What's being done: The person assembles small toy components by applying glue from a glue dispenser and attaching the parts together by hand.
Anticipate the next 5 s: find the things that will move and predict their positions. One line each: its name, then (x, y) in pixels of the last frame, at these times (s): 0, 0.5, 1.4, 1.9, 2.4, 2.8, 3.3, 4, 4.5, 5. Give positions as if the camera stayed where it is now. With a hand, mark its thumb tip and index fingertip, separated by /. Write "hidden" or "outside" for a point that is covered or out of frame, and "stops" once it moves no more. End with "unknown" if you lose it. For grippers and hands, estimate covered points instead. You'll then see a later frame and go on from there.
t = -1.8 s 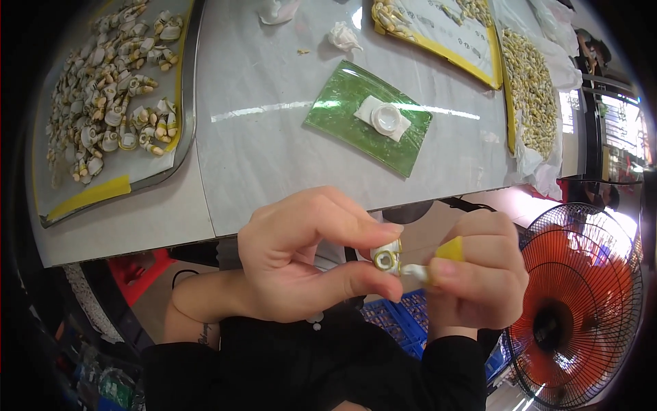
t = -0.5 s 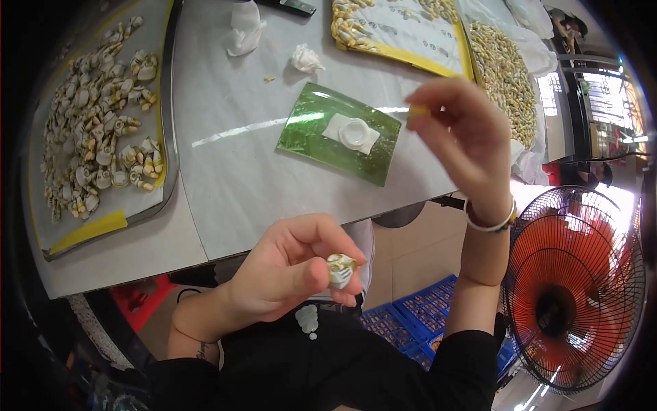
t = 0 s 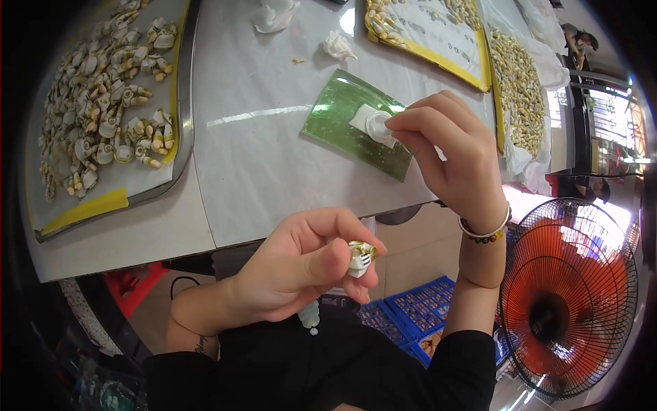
white and gold toy torso: (359, 258) (377, 257) (391, 281) (406, 281) (385, 258) (379, 261) (372, 280) (310, 259) hidden hidden
white and gold toy arm: hidden (465, 130) (465, 130) (465, 130) (465, 130) (466, 128) (398, 136) (454, 130) (464, 132) (479, 138)
white and gold toy arm: (388, 130) (407, 244) (402, 264) (434, 265) (392, 239) (379, 247) (381, 305) (293, 269) hidden hidden
left hand: (336, 246)/(369, 250) (354, 223)/(365, 262) (383, 247)/(385, 273) (402, 253)/(411, 276) (367, 216)/(404, 256) (360, 235)/(390, 255) (364, 306)/(367, 253) (286, 272)/(304, 227) unknown
right hand: (409, 130)/(404, 124) (410, 229)/(428, 218) (402, 270)/(416, 251) (491, 216)/(499, 174) (480, 145)/(478, 137) (470, 133)/(472, 133) (408, 141)/(410, 131) (430, 147)/(441, 131) (446, 136)/(451, 125) (456, 141)/(467, 129)

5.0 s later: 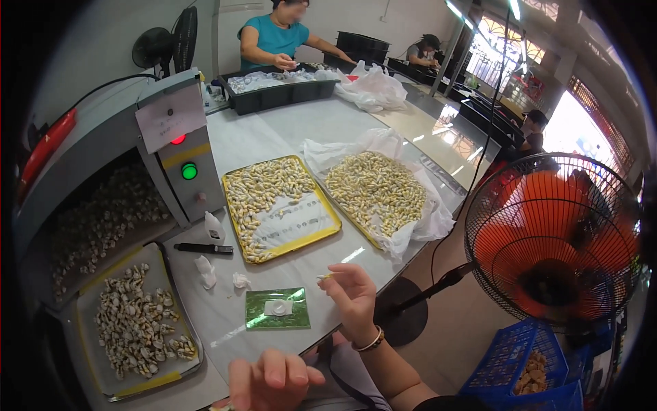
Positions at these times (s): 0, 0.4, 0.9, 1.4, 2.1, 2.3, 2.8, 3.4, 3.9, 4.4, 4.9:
white and gold toy torso: hidden hidden hidden hidden (256, 378) (257, 376) (260, 375) (276, 341) (284, 345) (289, 346) (298, 356)
white and gold toy arm: (321, 277) (322, 278) (317, 277) (318, 279) (323, 276) (320, 277) (328, 276) (335, 285) (340, 302) (303, 336) (302, 347)
white and gold toy arm: hidden hidden hidden hidden (249, 387) (251, 387) (253, 383) (284, 348) (294, 350) (300, 355) (312, 361)
left hand: outside (252, 402)/(262, 402) (246, 404)/(255, 404) (238, 396)/(244, 387) (241, 385)/(248, 364) (245, 385)/(248, 362) (247, 384)/(250, 362) (282, 348)/(268, 332) (292, 351)/(278, 334) (296, 361)/(280, 340) (312, 368)/(296, 346)
right hand: (326, 282)/(328, 271) (327, 284)/(327, 272) (322, 283)/(322, 273) (324, 284)/(323, 274) (327, 281)/(326, 272) (325, 282)/(324, 272) (331, 281)/(330, 272) (340, 288)/(341, 281) (344, 308)/(348, 299) (308, 342)/(314, 333) (309, 355)/(312, 347)

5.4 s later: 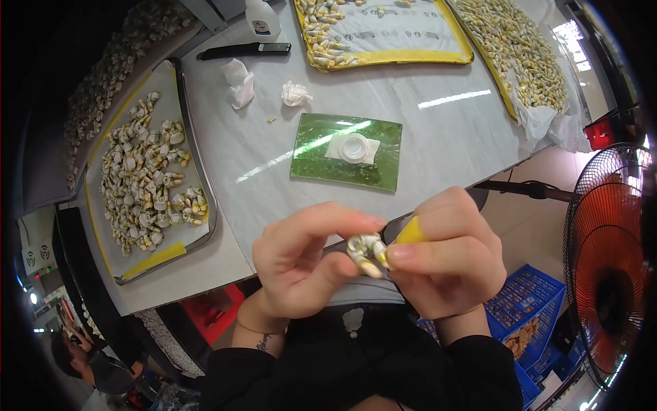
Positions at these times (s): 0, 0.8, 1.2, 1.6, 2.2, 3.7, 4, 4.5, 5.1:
white and gold toy torso: (360, 247) (369, 275) (373, 275) (381, 262) (375, 249) (363, 242) (362, 240) (362, 237) (341, 202)
white and gold toy arm: (381, 254) (381, 288) (382, 289) (389, 280) (383, 264) (366, 254) (356, 244) (353, 239) (324, 202)
white and gold toy arm: (369, 267) (368, 283) (370, 280) (383, 264) (372, 247) (354, 235) (349, 231) (348, 228) (319, 190)
left hand: (363, 269)/(362, 216) (369, 288)/(372, 257) (371, 292)/(378, 257) (376, 280)/(388, 241) (374, 261)/(374, 230) (358, 243)/(360, 224) (355, 238)/(357, 221) (355, 233)/(346, 218) (323, 204)/(333, 180)
right hand: (389, 262)/(403, 255) (386, 273)/(395, 262) (387, 272)/(397, 263) (389, 275)/(401, 260) (393, 267)/(399, 254) (389, 267)/(393, 246) (420, 226)/(430, 204) (415, 123)/(414, 113) (412, 129)/(410, 121)

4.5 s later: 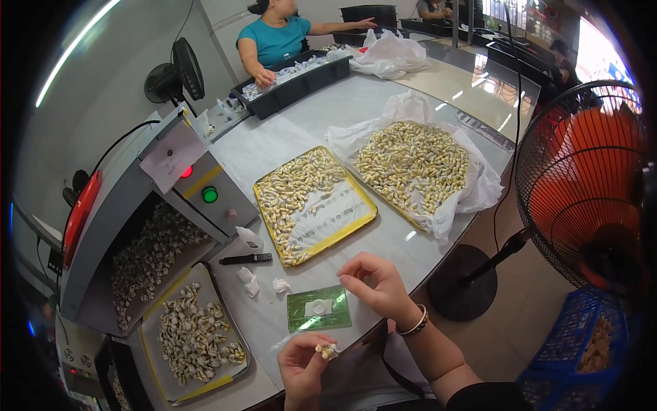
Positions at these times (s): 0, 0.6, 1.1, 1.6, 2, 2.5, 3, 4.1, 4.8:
white and gold toy torso: (331, 351) (312, 336) (311, 332) (301, 331) hidden hidden hidden hidden hidden
white and gold toy arm: (325, 353) (303, 337) (302, 330) (291, 329) hidden hidden hidden hidden hidden
white and gold toy arm: (320, 348) (299, 332) (300, 325) (290, 324) hidden hidden hidden hidden hidden
white and gold toy torso: hidden hidden hidden hidden hidden hidden hidden (262, 409) (306, 361)
left hand: (323, 349)/(320, 344) (301, 338)/(307, 326) (300, 331)/(310, 319) (286, 336)/(294, 318) (167, 326)/(162, 313) (155, 286)/(146, 272) (165, 234)/(162, 224) (244, 410)/outside (295, 361)/(310, 351)
right hand: (346, 281)/(344, 275) (344, 285)/(343, 281) (344, 284)/(342, 280) (343, 286)/(343, 281) (341, 286)/(341, 282) (340, 288)/(340, 284) (341, 292)/(339, 287) (329, 200)/(321, 195) (351, 274)/(340, 277)

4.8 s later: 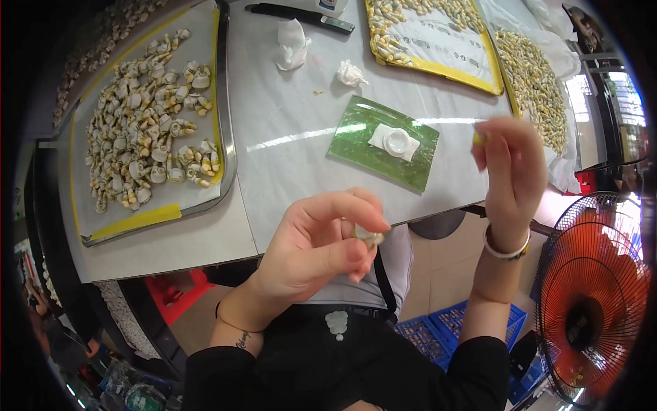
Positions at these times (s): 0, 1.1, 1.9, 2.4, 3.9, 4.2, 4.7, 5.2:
white and gold toy torso: (368, 235) (370, 243) (368, 236) (376, 246) (407, 265) (407, 261) (406, 272) (401, 268)
white and gold toy arm: hidden (450, 175) (411, 144) (404, 145) (416, 259) (419, 256) (423, 289) (405, 285)
left hand: (347, 229)/(376, 215) (365, 256)/(380, 218) (354, 253)/(364, 196) (352, 245)/(363, 200) (396, 258)/(366, 249) (400, 258)/(369, 246) (401, 311)/(356, 264) (401, 294)/(389, 254)
right hand: (488, 136)/(475, 128) (457, 182)/(459, 163) (430, 147)/(426, 138) (428, 146)/(422, 142) (414, 256)/(424, 249) (436, 249)/(441, 241) (533, 120)/(532, 110) (540, 115)/(543, 114)

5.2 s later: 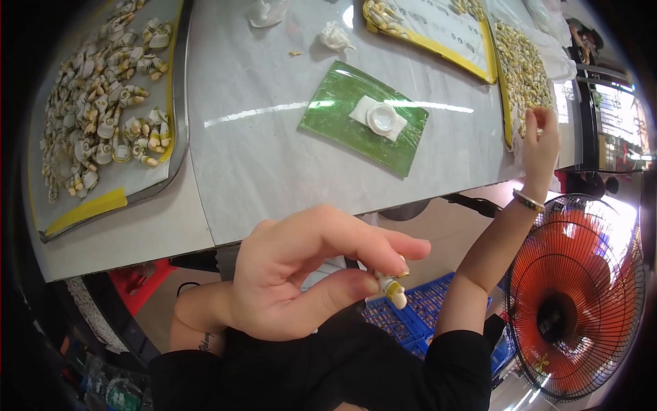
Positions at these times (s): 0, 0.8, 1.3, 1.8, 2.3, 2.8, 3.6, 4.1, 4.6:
white and gold toy torso: (391, 274) (368, 294) (367, 263) (344, 268) (327, 245) (357, 238) (362, 276) (367, 263) (377, 274)
white and gold toy arm: (395, 294) (358, 325) (368, 287) (362, 294) (341, 257) (370, 223) (385, 296) (386, 290) (377, 278)
white and gold toy arm: hidden (554, 142) (477, 130) (402, 124) (383, 125) (406, 231) (383, 271) (391, 267) (384, 292)
left hand: (391, 305)/(376, 256) (376, 320)/(348, 290) (373, 303)/(349, 262) (349, 302)/(334, 230) (267, 297)/(341, 219) (309, 225)/(365, 227) (369, 320)/(359, 260) (382, 314)/(367, 251) (365, 284)/(389, 247)
right hand: (530, 113)/(533, 113) (557, 149)/(563, 131) (479, 150)/(485, 131) (423, 128)/(416, 116) (406, 128)/(404, 120) (404, 231)/(440, 227) (376, 274)/(409, 270) (382, 286)/(415, 279) (384, 274)/(405, 262)

